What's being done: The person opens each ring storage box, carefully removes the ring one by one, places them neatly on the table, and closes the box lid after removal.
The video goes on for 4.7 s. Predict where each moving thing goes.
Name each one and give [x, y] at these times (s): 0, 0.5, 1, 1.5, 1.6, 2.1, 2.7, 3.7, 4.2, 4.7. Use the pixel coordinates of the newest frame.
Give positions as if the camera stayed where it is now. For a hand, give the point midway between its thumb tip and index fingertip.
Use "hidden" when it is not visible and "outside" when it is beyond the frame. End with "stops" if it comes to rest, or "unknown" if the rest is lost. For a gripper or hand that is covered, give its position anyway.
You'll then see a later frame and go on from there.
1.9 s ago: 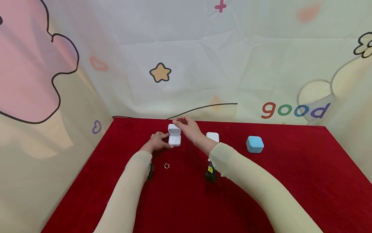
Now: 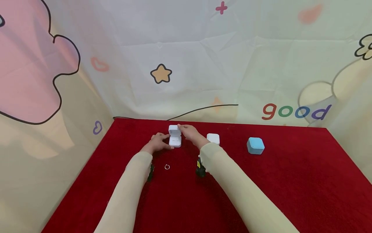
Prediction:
right hand: [181, 126] [181, 127] [181, 127] [181, 129] [181, 129] [181, 130] [181, 132] [180, 134] stops

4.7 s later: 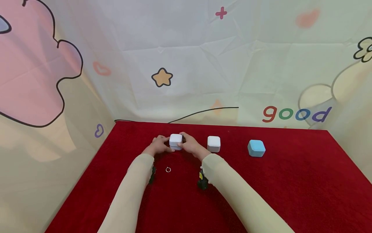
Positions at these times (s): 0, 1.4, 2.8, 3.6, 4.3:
right hand: [181, 138] [181, 139] [184, 140] [191, 142] [204, 142]

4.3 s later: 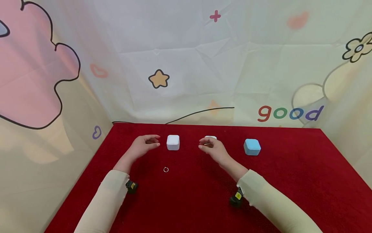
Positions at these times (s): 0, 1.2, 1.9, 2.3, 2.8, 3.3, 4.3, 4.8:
left hand: [163, 139] [182, 141] [194, 142] [198, 141] [201, 139] [203, 139] [205, 140] [207, 141]
right hand: [201, 142] [216, 141] [218, 141] [218, 139] [218, 138] [217, 137] [213, 138] [213, 139]

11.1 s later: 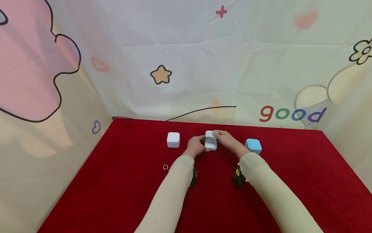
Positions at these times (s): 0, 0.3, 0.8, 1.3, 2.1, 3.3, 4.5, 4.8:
right hand: [213, 131] [213, 130] [213, 130] [213, 130] [213, 129] [219, 129] [216, 138] [214, 139]

